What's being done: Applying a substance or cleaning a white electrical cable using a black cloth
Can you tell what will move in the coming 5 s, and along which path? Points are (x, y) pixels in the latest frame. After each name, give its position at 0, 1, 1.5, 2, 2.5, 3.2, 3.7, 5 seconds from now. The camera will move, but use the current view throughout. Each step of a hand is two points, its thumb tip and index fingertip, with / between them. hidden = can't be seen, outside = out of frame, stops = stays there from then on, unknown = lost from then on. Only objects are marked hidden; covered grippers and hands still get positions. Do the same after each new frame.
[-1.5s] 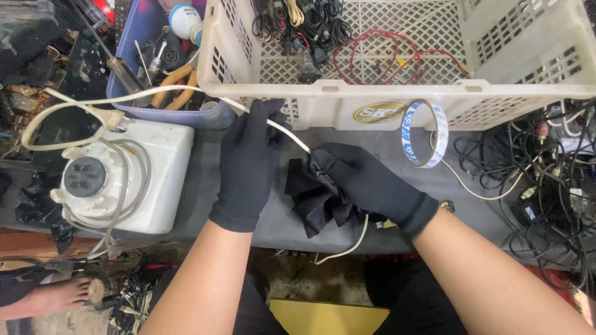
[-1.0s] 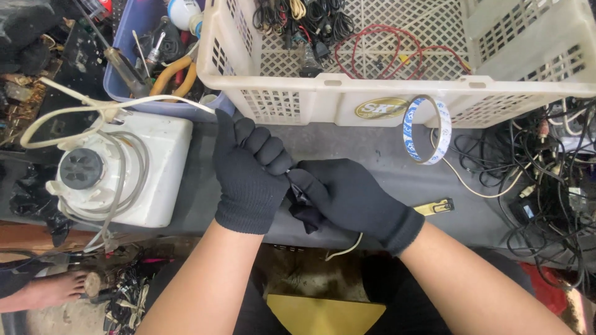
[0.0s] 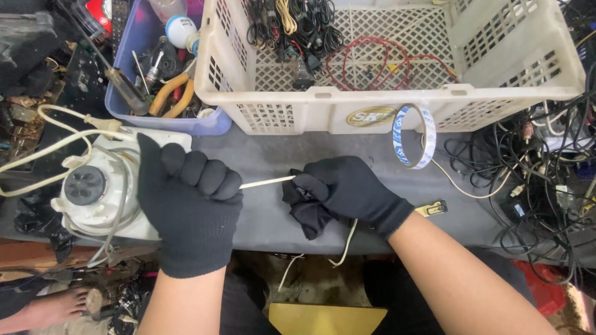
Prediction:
white electrical cable: (261, 183) (251, 168) (198, 151) (183, 160) (270, 182) (236, 199) (224, 138) (119, 106)
black cloth: (308, 209) (316, 200) (315, 211) (311, 210) (313, 206) (311, 203) (305, 197) (303, 209)
left hand: (145, 140)/(174, 183) (208, 171)/(274, 126) (237, 126)/(255, 166) (224, 131)/(231, 165) (187, 138)/(184, 179) (82, 164)/(84, 223) (168, 143)/(211, 126) (164, 135)/(186, 178)
right hand: (299, 179)/(310, 193) (318, 157)/(339, 180) (305, 175)/(311, 183) (297, 177)/(302, 185) (304, 172)/(314, 185) (307, 170)/(322, 186) (306, 158)/(327, 179) (291, 180)/(286, 193)

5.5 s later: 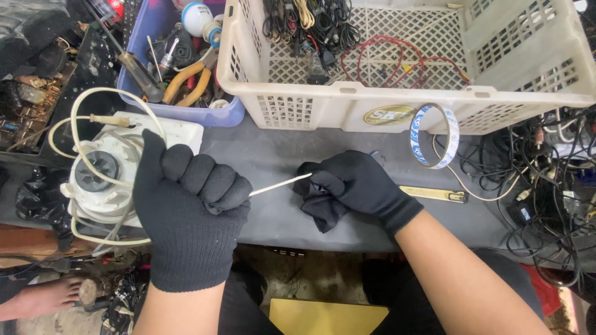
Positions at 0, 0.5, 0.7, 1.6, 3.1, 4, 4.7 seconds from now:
white electrical cable: (140, 102) (248, 185) (243, 183) (199, 46) (164, 53) (157, 70) (154, 70)
black cloth: (321, 205) (324, 202) (323, 201) (335, 200) (336, 177) (327, 182) (322, 186)
left hand: (151, 136)/(172, 187) (90, 150)/(110, 200) (86, 144)/(111, 193) (276, 127)/(292, 131) (233, 111)/(238, 100) (319, 156)/(300, 184) (314, 153)/(296, 179)
right hand: (310, 177)/(322, 195) (325, 178)/(331, 186) (325, 176)/(335, 187) (332, 164)/(343, 191) (373, 131)/(356, 141) (321, 167)/(329, 144) (352, 141)/(345, 139)

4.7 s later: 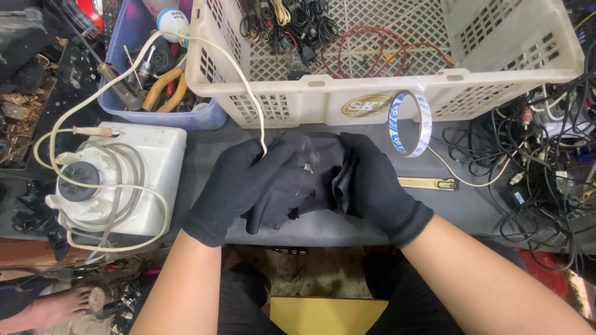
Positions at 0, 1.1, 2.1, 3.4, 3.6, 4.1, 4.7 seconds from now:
white electrical cable: (121, 77) (121, 78) (91, 98) (95, 95) (93, 98) (98, 99) (96, 94)
left hand: (292, 149)/(275, 176) (271, 134)/(271, 117) (302, 162)/(303, 153) (301, 168)/(287, 124) (298, 158)/(289, 167) (274, 141)/(262, 170) (295, 153)/(289, 152)
right hand: (328, 134)/(325, 133) (337, 126)/(322, 129) (307, 154)/(306, 168) (334, 138)/(320, 145) (342, 139)/(329, 140) (341, 132)/(340, 167) (313, 153)/(328, 187)

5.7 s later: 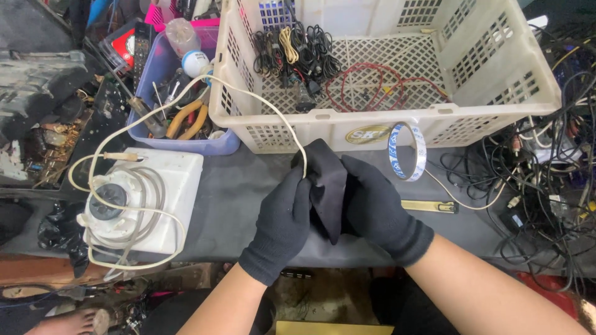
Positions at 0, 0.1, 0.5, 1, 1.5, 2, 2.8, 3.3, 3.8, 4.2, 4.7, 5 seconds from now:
white electrical cable: (130, 127) (135, 126) (136, 127) (151, 121) (152, 125) (160, 128) (160, 131) (157, 129) (164, 130) (164, 132) (173, 139) (174, 144)
black cloth: (326, 186) (327, 188) (319, 199) (315, 195) (311, 213) (323, 205) (315, 203) (330, 198) (340, 188) (333, 189) (332, 196) (332, 194)
left hand: (307, 181)/(308, 166) (308, 185)/(309, 170) (309, 184)/(318, 189) (315, 189)/(329, 190) (312, 199)/(304, 222) (334, 191)/(317, 217) (306, 188)/(294, 226) (325, 189)/(305, 219) (343, 203)/(344, 221) (352, 223)/(341, 236) (367, 249)/(343, 274) (366, 248)/(358, 221)
right hand: (346, 158)/(339, 156) (332, 156)/(325, 153) (314, 179)/(304, 171) (323, 174)/(312, 190) (312, 181)/(287, 185) (335, 179)/(321, 189) (325, 182)/(329, 206) (332, 171)/(327, 191) (348, 171)/(334, 178) (341, 164)/(328, 182) (339, 161)/(331, 184) (347, 154)/(339, 166)

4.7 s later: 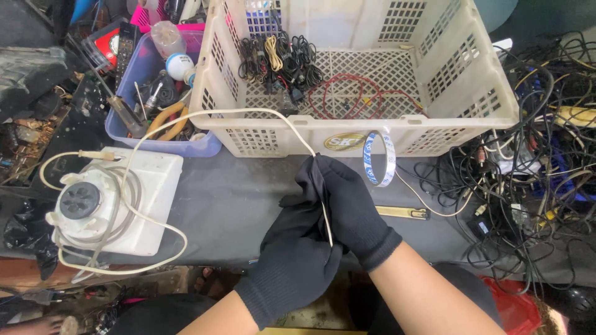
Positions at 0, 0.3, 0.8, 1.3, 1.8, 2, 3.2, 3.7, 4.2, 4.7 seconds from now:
white electrical cable: (149, 135) (150, 140) (159, 147) (152, 146) (183, 172) (185, 171) (169, 180) (187, 166) (170, 173) (183, 160)
black cloth: (305, 195) (307, 194) (311, 180) (306, 188) (329, 190) (330, 192) (281, 191) (288, 183) (273, 187) (279, 182)
left hand: (340, 248)/(316, 273) (338, 247)/(332, 222) (305, 209)/(303, 212) (305, 201)/(300, 225) (333, 229)/(295, 251) (331, 233)/(307, 257) (327, 244)/(315, 266) (336, 258)/(346, 237) (316, 228)/(311, 246) (285, 206)/(265, 233)
right hand: (313, 162)/(305, 184) (322, 156)/(314, 167) (323, 149)/(318, 181) (320, 160)/(311, 183) (349, 156)/(328, 164) (356, 145)/(330, 165) (293, 144)/(269, 161) (305, 128)/(288, 136) (282, 140)/(268, 170) (297, 139)/(277, 142)

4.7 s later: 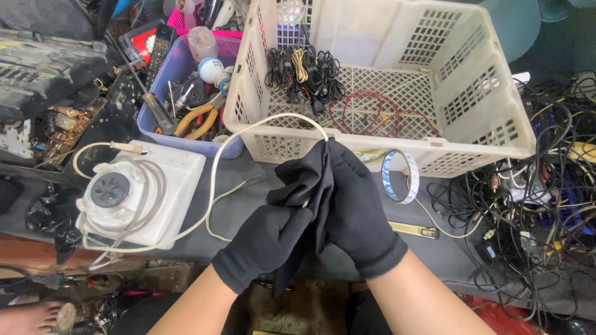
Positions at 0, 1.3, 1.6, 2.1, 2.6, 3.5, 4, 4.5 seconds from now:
white electrical cable: (216, 163) (271, 158) (283, 147) (290, 135) (273, 160) (340, 76) (330, 90) (334, 96)
black cloth: (305, 191) (328, 182) (335, 188) (333, 198) (315, 187) (334, 192) (318, 184) (322, 187)
left hand: (306, 214)/(284, 239) (323, 206)/(296, 232) (317, 226)/(283, 246) (292, 210)/(269, 233) (308, 211)/(298, 220) (306, 246)/(283, 261) (314, 235)/(316, 225) (327, 231)/(294, 244)
right hand: (327, 152)/(307, 153) (354, 152)/(331, 157) (364, 146)/(355, 153) (378, 138)/(368, 147) (325, 154)/(314, 175) (366, 149)/(365, 140) (347, 135)/(329, 155) (351, 139)/(328, 164)

